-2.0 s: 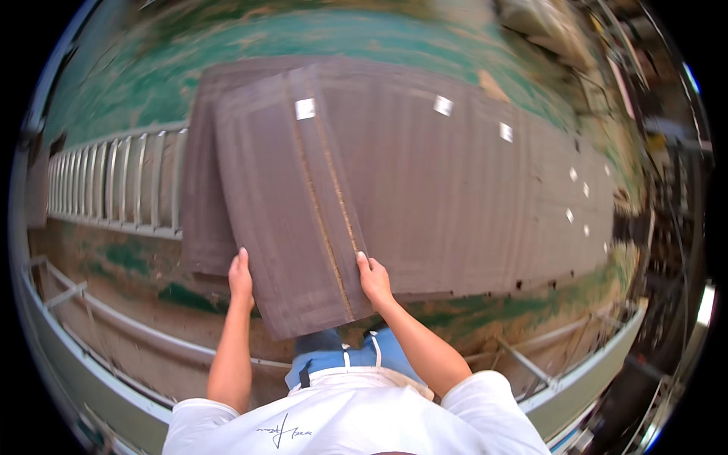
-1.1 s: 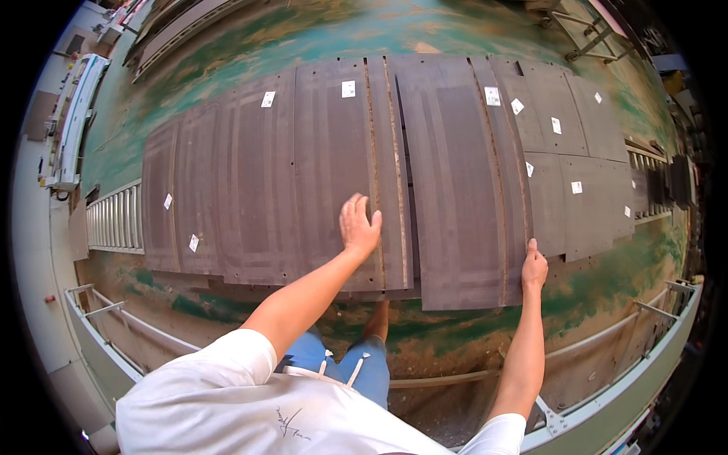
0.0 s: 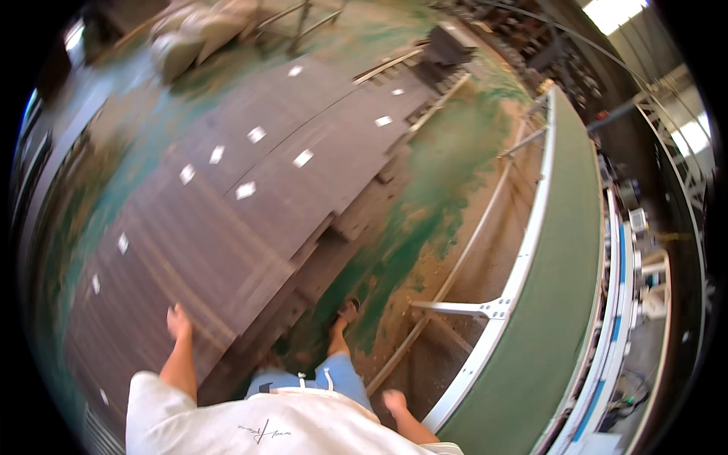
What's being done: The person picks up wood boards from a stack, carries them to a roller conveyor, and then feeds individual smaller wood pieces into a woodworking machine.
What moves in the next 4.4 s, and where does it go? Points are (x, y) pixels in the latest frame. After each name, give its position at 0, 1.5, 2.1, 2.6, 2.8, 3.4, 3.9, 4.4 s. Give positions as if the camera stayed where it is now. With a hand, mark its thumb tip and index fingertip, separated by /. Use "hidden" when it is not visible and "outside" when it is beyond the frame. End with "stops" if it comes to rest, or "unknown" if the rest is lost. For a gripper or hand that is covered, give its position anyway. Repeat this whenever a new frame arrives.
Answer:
left hand: (178, 304)/(170, 308) (461, 130)/(453, 130) (479, 109)/(477, 112) (494, 86)/(491, 86) (486, 87)/(483, 88) (505, 67)/(502, 68) (503, 66)/(500, 67) (514, 60)/(512, 61)
right hand: (383, 392)/(383, 396) (497, 207)/(494, 212) (521, 146)/(520, 148) (519, 140)/(518, 143) (529, 119)/(527, 121) (526, 111)/(525, 112) (533, 91)/(532, 92) (537, 80)/(537, 81)

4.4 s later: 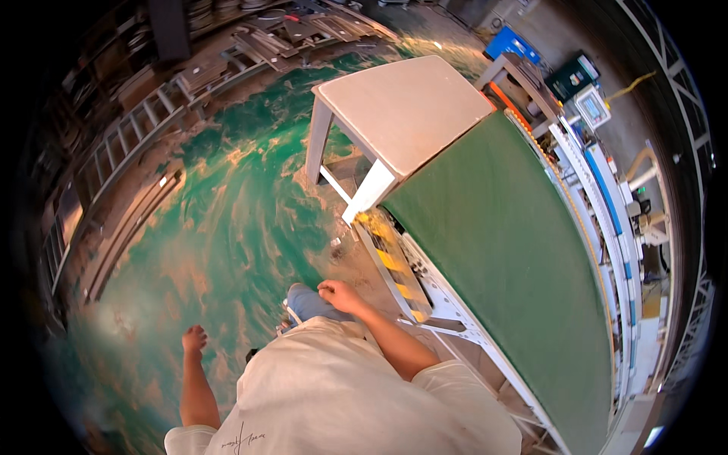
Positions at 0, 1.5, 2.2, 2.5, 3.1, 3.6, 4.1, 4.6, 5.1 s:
short brown board with two grooves: hidden hidden outside outside outside (526, 77) stops
left hand: (199, 326)/(200, 325) (284, 45)/(285, 48) (359, 34)/(358, 35) (386, 43)/(382, 45) (452, 48)/(451, 49) (524, 59)/(519, 62) (527, 64)/(524, 61) (533, 77)/(529, 81) (536, 78)/(530, 83)
right hand: (321, 293)/(321, 290) (364, 96)/(376, 99) (428, 80)/(431, 87) (441, 79)/(446, 86) (489, 82)/(487, 86) (525, 80)/(521, 84) (526, 83)/(522, 85) (530, 92)/(526, 93) (531, 91)/(528, 94)

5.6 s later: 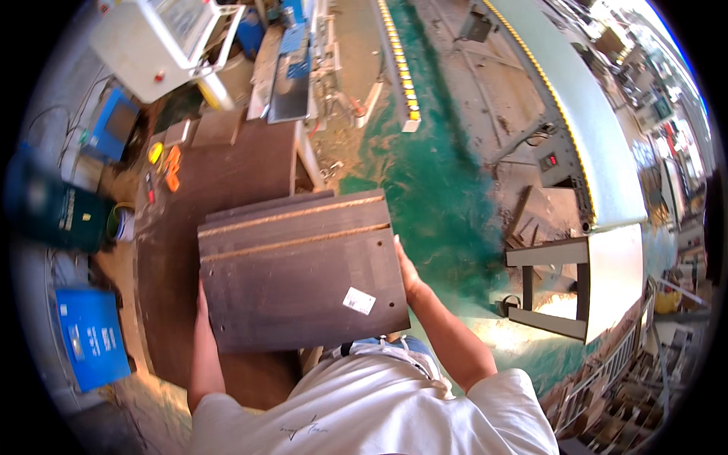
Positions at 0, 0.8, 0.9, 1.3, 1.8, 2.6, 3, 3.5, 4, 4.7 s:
short brown board with two grooves: (303, 275) (417, 315) (454, 333) (549, 373) (599, 378) (638, 334) (650, 307) (658, 266) (657, 215) (640, 144)
right hand: (397, 236)/(365, 243) (497, 311)/(478, 302) (521, 338)/(507, 325) (568, 394)/(564, 381) (589, 414)/(588, 405) (636, 360)/(634, 354) (652, 328)/(649, 323) (662, 276)/(658, 274) (661, 221)/(657, 220) (642, 137)/(639, 138)

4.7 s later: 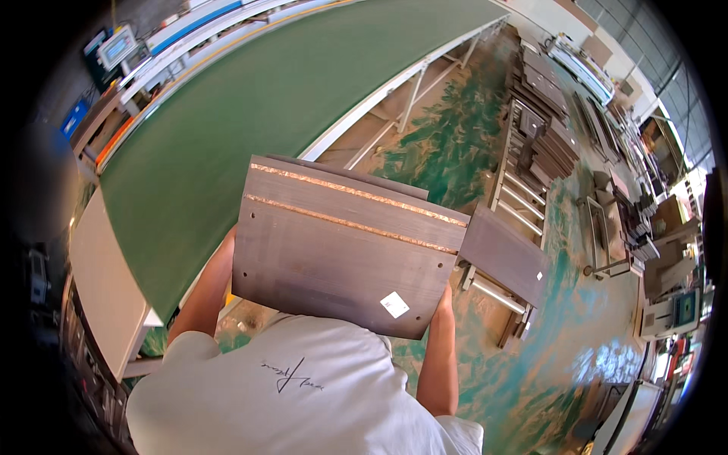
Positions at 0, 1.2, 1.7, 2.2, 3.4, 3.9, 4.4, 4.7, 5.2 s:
short brown board with two grooves: (345, 250) (474, 95) (496, 79) (521, 88) (528, 130) (538, 112) (536, 93) (533, 87) (534, 85)
left hand: (248, 221)/(260, 227) (420, 73)/(421, 80) (458, 60)/(458, 66) (493, 70)/(494, 76) (506, 118)/(503, 124) (524, 98)/(520, 101) (527, 89)/(528, 86) (528, 98)/(528, 96) (532, 96)/(528, 92)
right hand: (440, 267)/(423, 264) (509, 124)/(498, 124) (520, 102)/(511, 103) (541, 113)/(533, 115) (542, 149)/(542, 155) (547, 135)/(544, 139) (531, 103)/(530, 110) (526, 106)/(524, 109) (527, 113)/(526, 113)

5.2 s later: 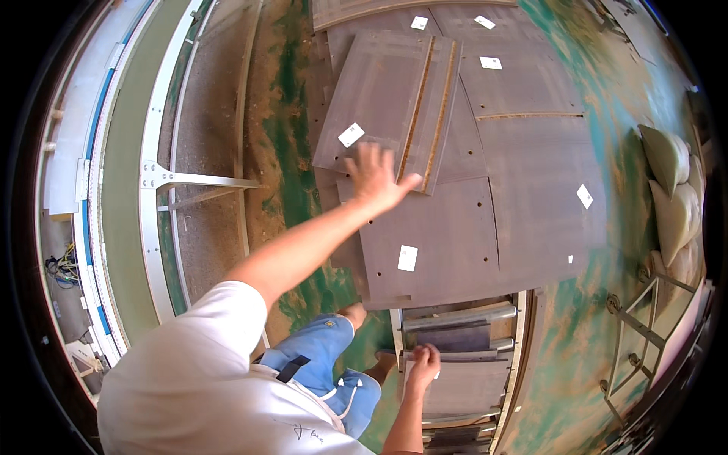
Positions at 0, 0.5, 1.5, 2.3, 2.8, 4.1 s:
short brown board with two grooves: (390, 108) (387, 85) (369, 50) (378, 46) stops
plain rectangular brown board: (466, 387) (466, 387) (466, 387) (458, 381) (469, 382) (513, 54)
left hand: (418, 182)/(393, 147) (374, 156)/(379, 124) (385, 93)/(380, 69) (434, 379)/(447, 356) (466, 364)/(462, 355) (424, 164)/(410, 139)
right hand: (426, 348)/(424, 343) (462, 223)/(473, 207) (450, 223)/(467, 206) (432, 400)/(428, 404) (462, 415)/(449, 407) (564, 71)/(582, 74)

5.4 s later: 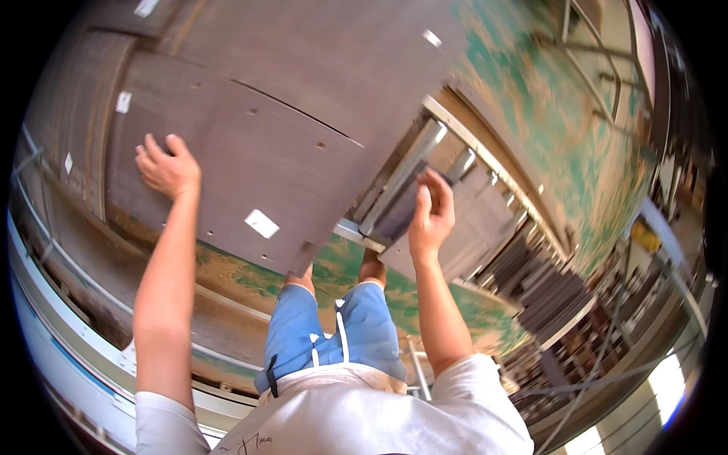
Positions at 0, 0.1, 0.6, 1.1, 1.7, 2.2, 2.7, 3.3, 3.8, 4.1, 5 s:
square brown board with drilled holes: (461, 227) (461, 227) (447, 240) (450, 246) (441, 251) (450, 263) (380, 256) (217, 148) (192, 145) (198, 150) hidden
square brown board with drilled holes: hidden hidden hidden (458, 195) hidden hidden (280, 271) (166, 321) (175, 287) (168, 289) (184, 189)
left hand: (171, 135)/(146, 134) (166, 131)/(142, 131) (411, 227)/(394, 211) (415, 244)/(396, 230) (422, 249)/(403, 240) (437, 249)/(426, 255) (260, 317)/(278, 317) (160, 378)/(173, 363) (149, 347)/(171, 334) (145, 348)/(167, 335) (139, 254)/(169, 240)
right hand: (423, 188)/(431, 173) (446, 235)/(453, 228) (461, 261)/(453, 261) (464, 263)/(452, 267) (470, 268)/(458, 267) (480, 283)/(467, 286) (468, 281)/(451, 274) (285, 187)/(290, 184) (244, 209)/(283, 172) (257, 217)/(290, 182) (268, 275)/(256, 242)

